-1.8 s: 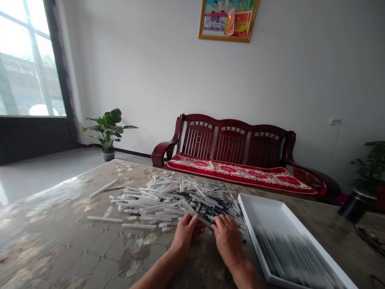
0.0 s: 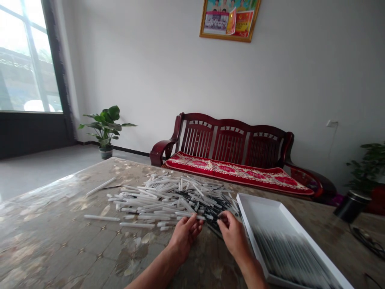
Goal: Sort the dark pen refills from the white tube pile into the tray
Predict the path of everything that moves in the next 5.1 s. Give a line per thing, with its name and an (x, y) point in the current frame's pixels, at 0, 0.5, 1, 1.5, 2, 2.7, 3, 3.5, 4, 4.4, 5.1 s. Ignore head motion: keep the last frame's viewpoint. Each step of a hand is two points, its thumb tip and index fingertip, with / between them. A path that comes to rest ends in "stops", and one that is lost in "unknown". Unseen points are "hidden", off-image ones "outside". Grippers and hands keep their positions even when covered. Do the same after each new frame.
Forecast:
right hand: (219, 220)/(217, 218) (209, 218)/(210, 219) (209, 219)/(209, 219) (210, 221)/(208, 224) (210, 219)/(209, 224) (209, 220)/(208, 221) (209, 221)/(208, 225) (209, 222)/(208, 226) (214, 218)/(210, 233) (210, 220)/(209, 232) (210, 220)/(209, 228)

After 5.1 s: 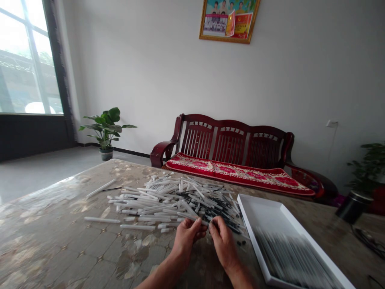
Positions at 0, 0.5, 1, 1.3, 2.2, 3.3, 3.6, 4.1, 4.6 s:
translucent white pen barrel: (196, 221) (197, 222) (192, 217) (190, 213) (188, 213) (193, 217) (196, 218) stops
left hand: (203, 218)/(200, 222) (203, 219)/(201, 222) (199, 216)/(195, 219) (193, 221)/(196, 212) (195, 210)/(190, 212) (201, 216)/(197, 217) stops
right hand: (210, 221)/(210, 229) (211, 221)/(210, 234) (216, 218)/(215, 231) (217, 221)/(218, 236) (214, 222)/(211, 219) (209, 223)/(204, 222) (207, 224)/(205, 223) (209, 223)/(210, 215) (210, 224)/(208, 221)

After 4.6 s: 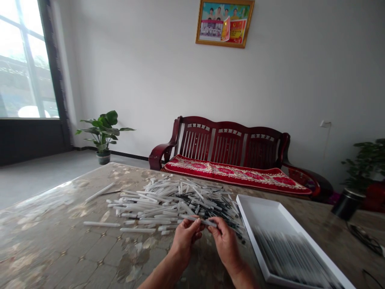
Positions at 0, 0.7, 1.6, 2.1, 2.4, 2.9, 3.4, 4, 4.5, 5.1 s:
translucent white pen barrel: (199, 220) (199, 220) (230, 205) (273, 234) (272, 247) hidden hidden hidden hidden hidden
small translucent pen cap: (211, 224) (210, 224) (244, 202) hidden hidden hidden hidden hidden hidden hidden
left hand: (202, 219)/(197, 219) (203, 220)/(199, 220) (213, 235)/(209, 232) (212, 233)/(208, 230) (206, 225)/(202, 224) (176, 208)/(179, 211) (188, 211)/(189, 217) (193, 211)/(194, 217) (193, 213)/(189, 216) (190, 215)/(188, 217)
right hand: (210, 225)/(208, 222) (209, 219)/(208, 228) (239, 200)/(239, 204) (268, 215)/(274, 219) (267, 235)/(271, 235) (248, 223)/(247, 225) (201, 217)/(201, 218) (219, 229)/(217, 231) (227, 235)/(224, 235) (218, 232)/(217, 233)

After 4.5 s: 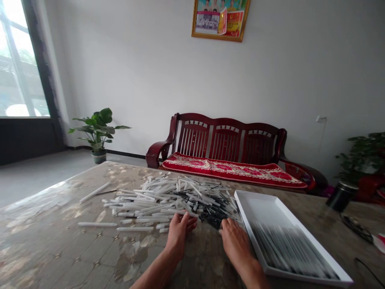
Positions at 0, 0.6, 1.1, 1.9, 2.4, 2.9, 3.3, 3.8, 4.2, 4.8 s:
left hand: (191, 210)/(187, 213) (188, 212)/(186, 213) (193, 213)/(188, 216) (189, 213)/(186, 216) (192, 214)/(189, 216) (196, 216)/(193, 217) (197, 216)/(193, 217) (199, 215)/(194, 218) stops
right hand: (225, 230)/(222, 230) (217, 227)/(215, 228) (213, 221)/(215, 224) (209, 224)/(201, 224) (209, 223)/(204, 224) (209, 216)/(209, 217) (209, 217)/(208, 217) (210, 218)/(208, 220) (210, 217)/(208, 224) (209, 219)/(208, 226)

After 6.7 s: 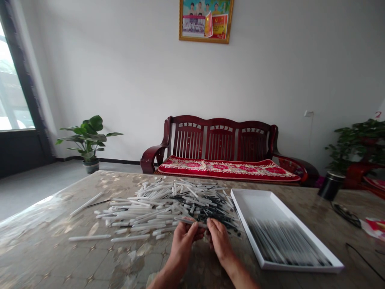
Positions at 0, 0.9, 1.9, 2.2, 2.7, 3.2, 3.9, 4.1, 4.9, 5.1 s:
translucent white pen barrel: (193, 223) (201, 236) (167, 213) (169, 213) (176, 214) (188, 215) (190, 216) (191, 216) (238, 208) (270, 220)
small translucent pen cap: hidden hidden hidden hidden (198, 215) (205, 216) (204, 219) (205, 219) hidden hidden
left hand: (200, 222)/(195, 224) (201, 221)/(201, 229) (164, 208)/(166, 213) (165, 207)/(167, 212) (175, 207)/(175, 213) (184, 211)/(182, 214) (185, 213)/(184, 214) (188, 214)/(186, 215) (200, 225)/(195, 221) (200, 224)/(195, 220)
right hand: (207, 217)/(207, 232) (216, 216)/(211, 221) (201, 223)/(188, 215) (192, 220)/(183, 215) (201, 220)/(194, 213) (201, 216)/(204, 213) (200, 218)/(202, 217) (202, 217)/(203, 217) (243, 193)/(242, 197) (261, 201)/(264, 206)

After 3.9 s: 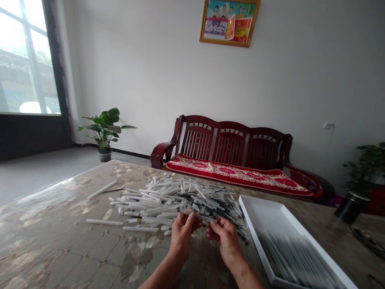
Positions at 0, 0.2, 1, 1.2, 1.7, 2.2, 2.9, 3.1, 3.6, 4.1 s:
translucent white pen barrel: (199, 217) (201, 216) (248, 215) (282, 234) (274, 246) hidden hidden hidden hidden hidden
left hand: (196, 213)/(193, 214) (198, 214)/(195, 214) (209, 226)/(203, 222) (209, 226)/(203, 221) (200, 218)/(195, 215) (179, 211)/(179, 209) (195, 222)/(195, 212) (195, 225)/(199, 210) (195, 210)/(199, 214) (199, 214)/(196, 217)
right hand: (210, 220)/(210, 219) (212, 220)/(212, 220) (256, 201)/(253, 205) (273, 212)/(276, 218) (275, 238)/(277, 244) (224, 222)/(221, 222) (208, 220)/(207, 218) (204, 225)/(203, 228) (233, 237)/(230, 235) (233, 239)/(224, 231)

